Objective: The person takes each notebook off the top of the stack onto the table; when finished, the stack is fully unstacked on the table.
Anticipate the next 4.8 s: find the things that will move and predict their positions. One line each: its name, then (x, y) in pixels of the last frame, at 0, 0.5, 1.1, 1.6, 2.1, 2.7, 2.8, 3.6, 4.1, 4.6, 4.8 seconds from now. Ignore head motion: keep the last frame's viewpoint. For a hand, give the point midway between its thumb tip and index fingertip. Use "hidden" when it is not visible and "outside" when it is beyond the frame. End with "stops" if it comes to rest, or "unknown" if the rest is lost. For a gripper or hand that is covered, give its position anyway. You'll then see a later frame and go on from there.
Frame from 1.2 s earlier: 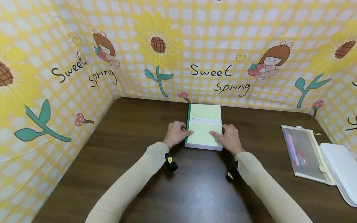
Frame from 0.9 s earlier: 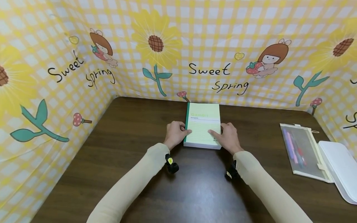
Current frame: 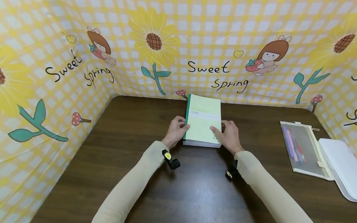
green Gambit notebook: (203, 118) (192, 114) (160, 121) (160, 125) (159, 125) (161, 124) (161, 125) (130, 120) (125, 119) stops
left hand: (182, 123) (170, 120) (138, 128) (139, 129) (158, 131) (162, 133) (162, 134) (130, 128) (140, 125) (184, 134) (183, 130)
right hand: (209, 124) (199, 119) (167, 131) (166, 136) (167, 135) (208, 140) stops

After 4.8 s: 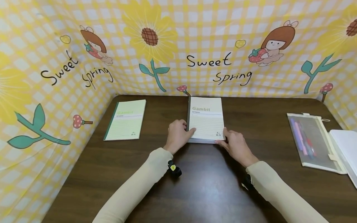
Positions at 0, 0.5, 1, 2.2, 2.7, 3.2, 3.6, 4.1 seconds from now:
beige Gambit notebook: (206, 118) (205, 117) (202, 116) (161, 119) stops
left hand: (185, 128) (182, 123) (179, 122) (141, 127) (142, 128) (153, 125) (184, 131) (184, 134)

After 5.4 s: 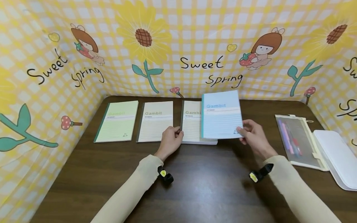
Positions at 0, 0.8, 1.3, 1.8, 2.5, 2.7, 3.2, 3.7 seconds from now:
blue Gambit notebook: (221, 115) (239, 123) stops
left hand: (177, 132) (176, 135) (176, 134) (177, 132) (178, 133) (179, 131) (178, 128) (171, 126)
right hand: (231, 126) (248, 132) (246, 135) (237, 132) (205, 140) (206, 140) (206, 141) (207, 136)

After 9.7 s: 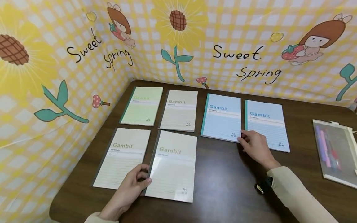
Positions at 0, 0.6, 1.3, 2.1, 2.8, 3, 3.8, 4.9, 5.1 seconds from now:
blue Gambit notebook: (222, 116) (222, 116) (222, 116) (225, 116) (223, 117) (219, 121) (220, 177) stops
left hand: (146, 171) (145, 176) (194, 131) (199, 124) (198, 122) (194, 127) (192, 186) (201, 140) (202, 124)

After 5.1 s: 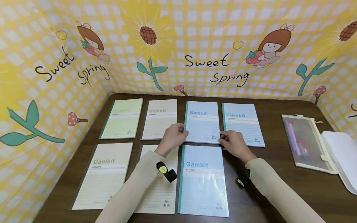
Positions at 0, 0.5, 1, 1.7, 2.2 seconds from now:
blue Gambit notebook: (202, 121) (202, 121) (203, 121) (203, 121) (224, 125)
right hand: (213, 135) (209, 139) (210, 135) (210, 130) (236, 138)

